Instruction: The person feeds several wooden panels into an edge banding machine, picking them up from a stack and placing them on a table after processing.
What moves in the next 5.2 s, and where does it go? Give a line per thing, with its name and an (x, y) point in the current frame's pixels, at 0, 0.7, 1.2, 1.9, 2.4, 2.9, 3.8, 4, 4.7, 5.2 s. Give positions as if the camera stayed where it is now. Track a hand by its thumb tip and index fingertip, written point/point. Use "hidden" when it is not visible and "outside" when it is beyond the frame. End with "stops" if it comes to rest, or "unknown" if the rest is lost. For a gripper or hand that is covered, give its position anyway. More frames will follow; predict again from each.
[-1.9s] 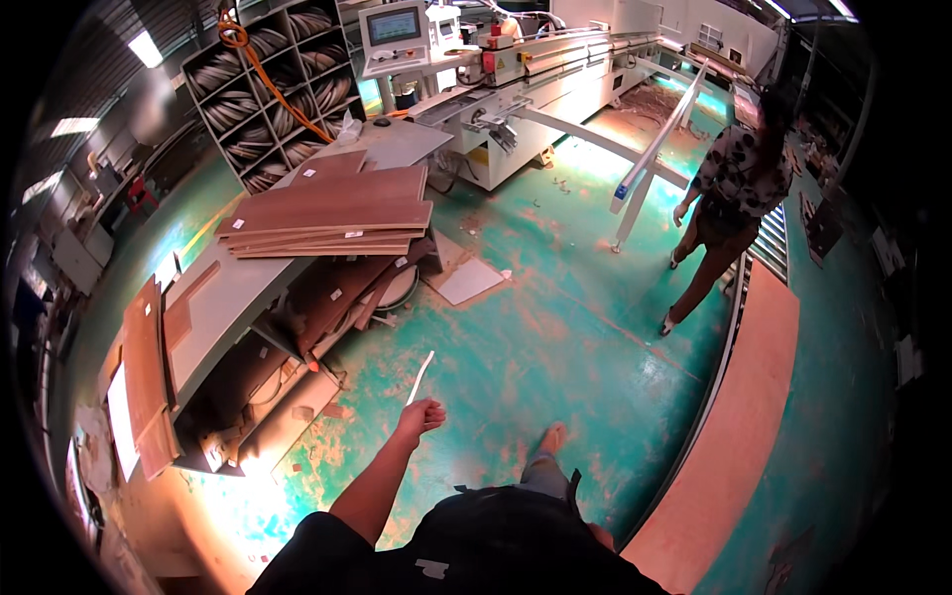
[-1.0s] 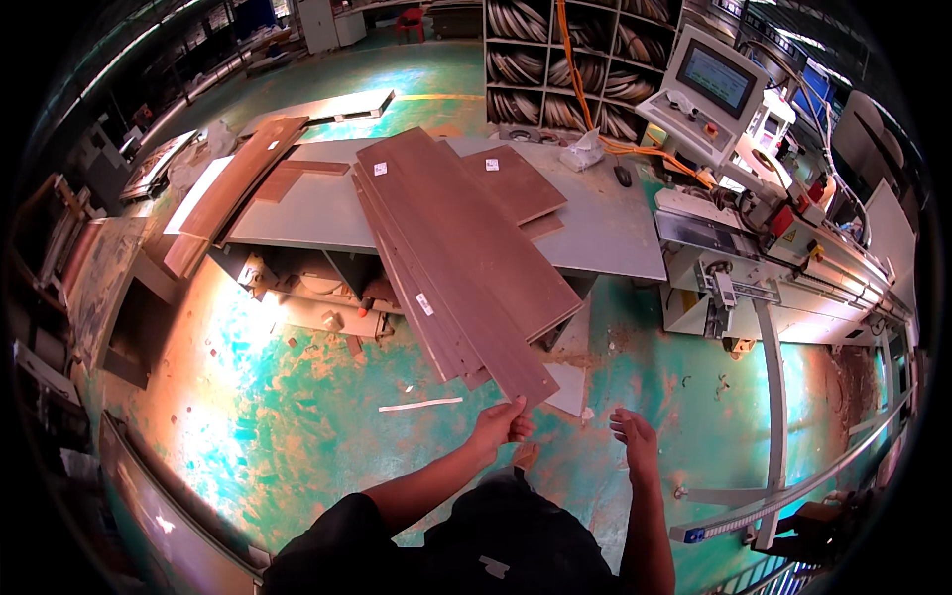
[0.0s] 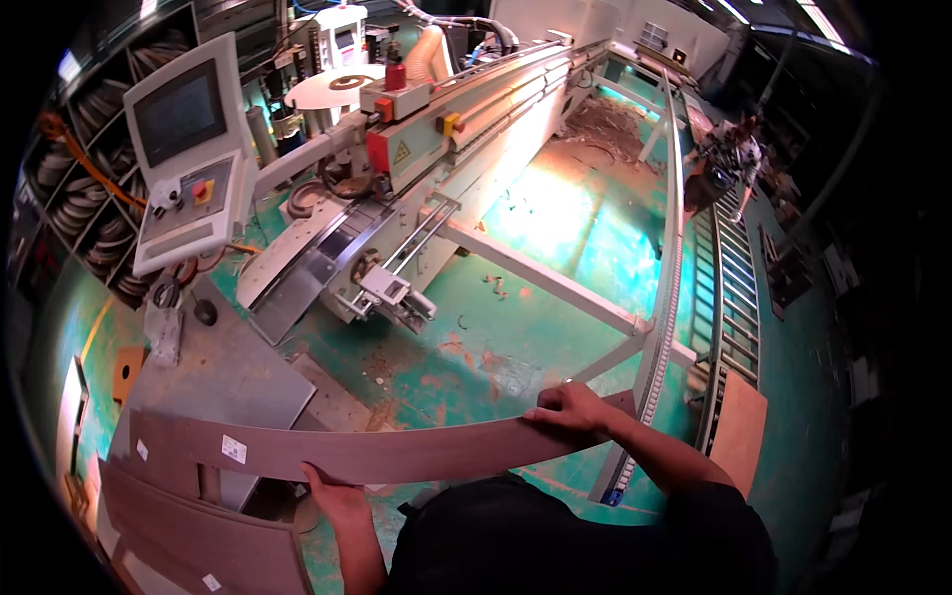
long narrow brown plank: (387, 454) (430, 256) (385, 220) (391, 199) (407, 184) (446, 153) (455, 150) stops
wide brown wooden panel: (208, 524) (208, 524) (208, 524) (208, 524) (208, 524) (208, 524) (208, 524) (201, 554) (194, 509) (205, 490)
left hand: (304, 463)/(317, 444) (396, 303)/(420, 314) (364, 271)/(381, 283) (365, 269)/(381, 282) (381, 250)/(397, 264) (411, 222)/(425, 236) (318, 419)/(324, 417) (300, 566)/(301, 575) (289, 537)/(285, 549) (289, 512)/(295, 504)
right hand: (532, 415)/(551, 418) (447, 301)/(446, 301) (448, 286)/(447, 288) (453, 278)/(453, 287) (469, 264)/(467, 272) (494, 234)/(494, 243) (439, 207)/(434, 202) (390, 262)/(383, 262) (292, 439)/(289, 438) (255, 442)/(260, 438)

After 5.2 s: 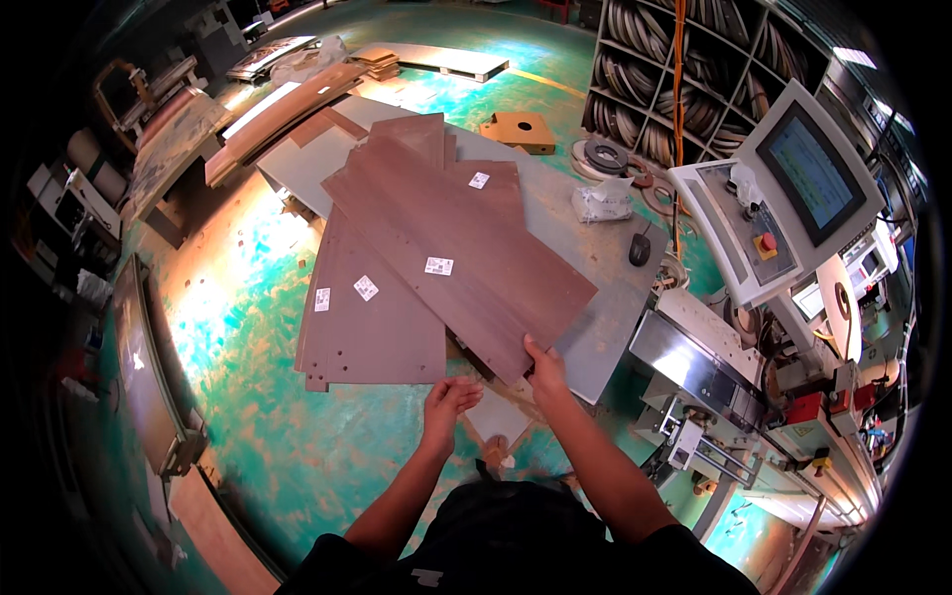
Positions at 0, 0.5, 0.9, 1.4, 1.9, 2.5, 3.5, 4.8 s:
wide brown wooden panel: (454, 253) (502, 332) (524, 288) (587, 320) (710, 444) (722, 509) (758, 482) (776, 510)
left hand: (461, 381)/(469, 382) (514, 397)/(526, 405) (526, 338)/(549, 353) (485, 300)/(520, 303) (583, 408)/(591, 416) (641, 422)/(628, 435) (666, 430)/(641, 447) (619, 423)/(613, 429)
right hand: (531, 339)/(531, 336) (646, 460)/(663, 437) (644, 461)/(657, 440) (694, 462)/(696, 445) (680, 594)/(664, 591) outside outside (701, 564)/(707, 564)

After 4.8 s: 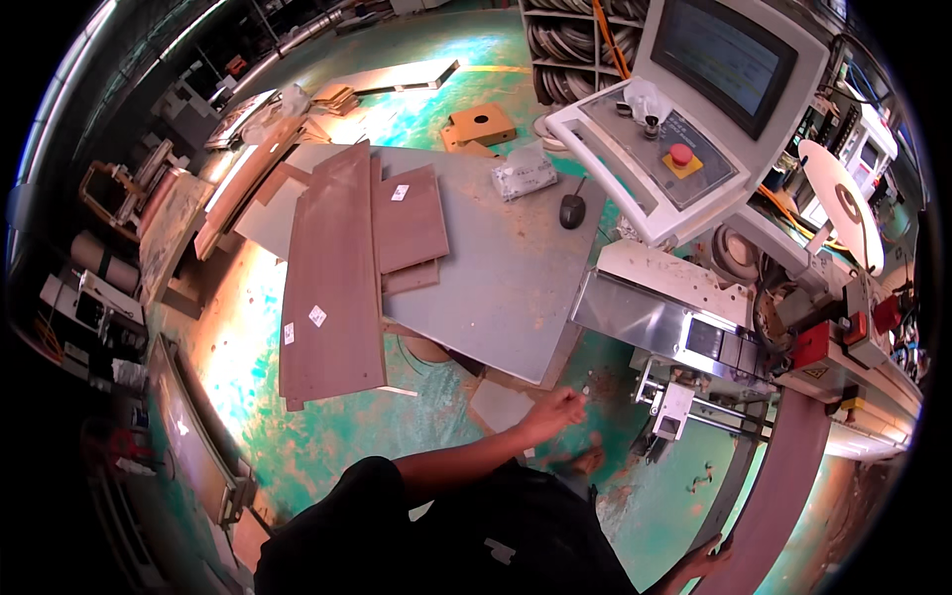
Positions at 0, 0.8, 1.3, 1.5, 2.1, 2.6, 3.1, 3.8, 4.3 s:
wide brown wooden panel: (785, 483) outside stops
wide brown wooden panel: (335, 275) (335, 275) (330, 280) (323, 282) (323, 284) (407, 325) (434, 339) (625, 493) (649, 502)
left hand: (581, 398)/(579, 405) (289, 373)/(296, 378) (293, 375)/(300, 379) (292, 375)/(294, 378) (286, 370)/(288, 369) (407, 384)/(429, 393) (459, 396)/(486, 406) (567, 412)/(572, 426) (608, 379)/(598, 396)
right hand: (721, 542)/(731, 541) (503, 407)/(505, 405) (397, 369)/(407, 373) (400, 373)/(412, 381) (412, 374)/(424, 391) (584, 392)/(584, 409) (649, 456)/(639, 449) outside outside

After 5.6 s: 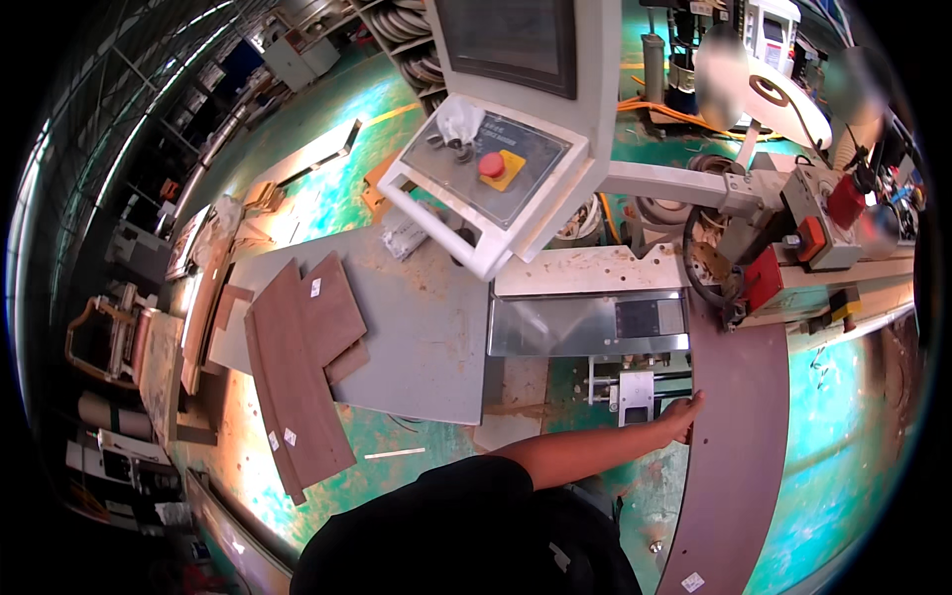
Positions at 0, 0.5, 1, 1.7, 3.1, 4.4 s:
wide brown wooden panel: (736, 446) (683, 508) outside stops
small brown wooden panel: (330, 308) (330, 308) (327, 308) (332, 451) (588, 406) (664, 381)
left hand: (699, 387)/(695, 411) (381, 354)/(398, 354) (334, 328)/(344, 329) (341, 437)/(364, 444) (598, 365)/(604, 399) (584, 368)/(595, 379)
right hand: outside (761, 503)/(772, 499) (674, 503)/(677, 496) (474, 452)/(456, 427) (556, 485)/(580, 444) (643, 433)/(641, 422)

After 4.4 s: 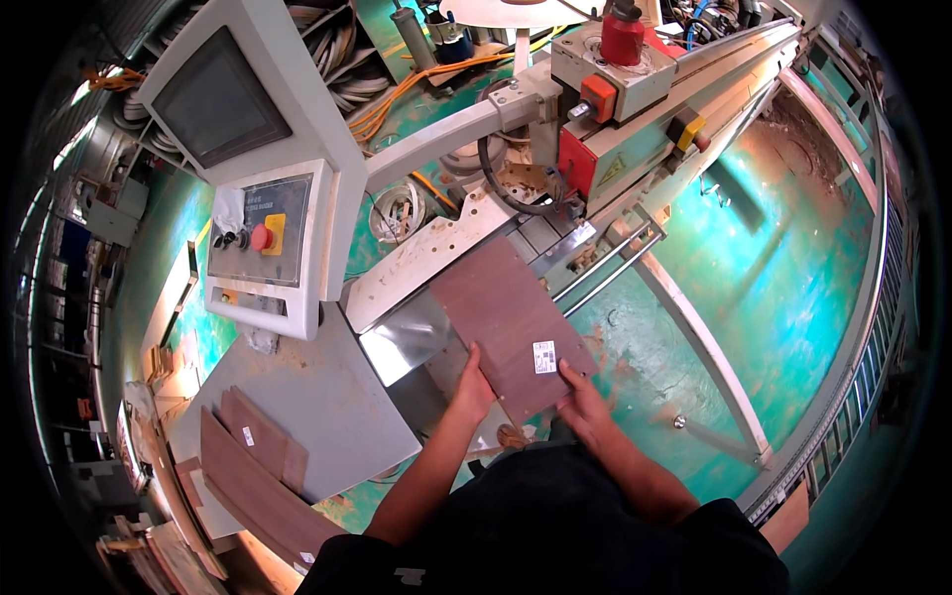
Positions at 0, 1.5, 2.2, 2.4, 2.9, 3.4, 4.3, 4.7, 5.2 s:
small brown wooden panel: (513, 327) (781, 98) stops
thin brown wooden strip: (253, 528) (253, 528) (283, 548) (297, 534) (337, 500) (588, 423) (611, 329) (581, 344) (572, 347)
left hand: (475, 342)/(495, 343) (435, 406)/(449, 409) (342, 554)/(352, 565) (377, 520)/(389, 523) (411, 510)/(422, 505) (531, 407)/(531, 402) (517, 328)/(519, 333) (530, 325)/(528, 323) (534, 316)/(542, 322)
right hand: (566, 362)/(559, 353) (667, 304)/(651, 303) (388, 458)/(390, 455) (327, 516)/(328, 494) (405, 494)/(423, 482) (645, 475)/(643, 471) (649, 370)/(664, 388) (604, 367)/(624, 381) (590, 370)/(612, 383)

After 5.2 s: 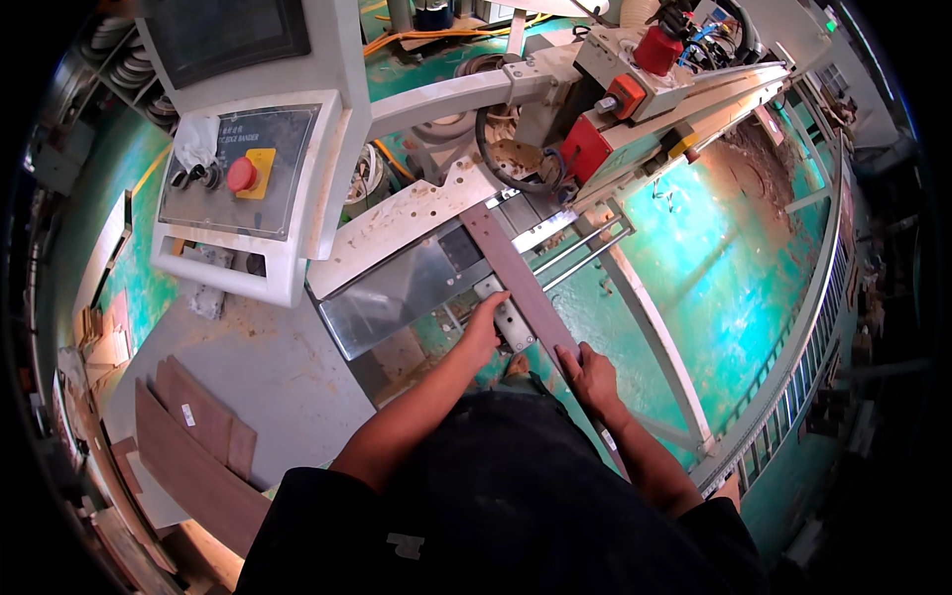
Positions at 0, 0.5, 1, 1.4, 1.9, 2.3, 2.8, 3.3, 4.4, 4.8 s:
thin brown wooden strip: (547, 327) (538, 317) (535, 279) (586, 263) (670, 264) (678, 220) hidden hidden hidden hidden
large brown wooden panel: (193, 476) (193, 476) (193, 476) (193, 476) (193, 476) (193, 476) (231, 489) (242, 481) (437, 445) (515, 424)
grey metal push block: (506, 314) (505, 315) (521, 315) (569, 283) (602, 239) (559, 297) (568, 335) (525, 345) hidden hidden
left hand: (507, 293)/(510, 299) (513, 284)/(509, 295) (527, 284)/(524, 300) (573, 256)/(569, 274) (590, 234)/(584, 250) (532, 303)/(527, 300) (293, 571)/(292, 585) (326, 553)/(343, 551) (376, 518)/(394, 496) (413, 444)/(428, 436)
right hand: (564, 351)/(580, 364) (543, 295)/(551, 307) (546, 269)/(550, 290) (588, 243)/(594, 263) (633, 203)/(640, 193) (589, 258)/(578, 266) (611, 327)/(584, 327) (526, 359)/(524, 349) (636, 419)/(622, 431) (645, 511)/(630, 499)

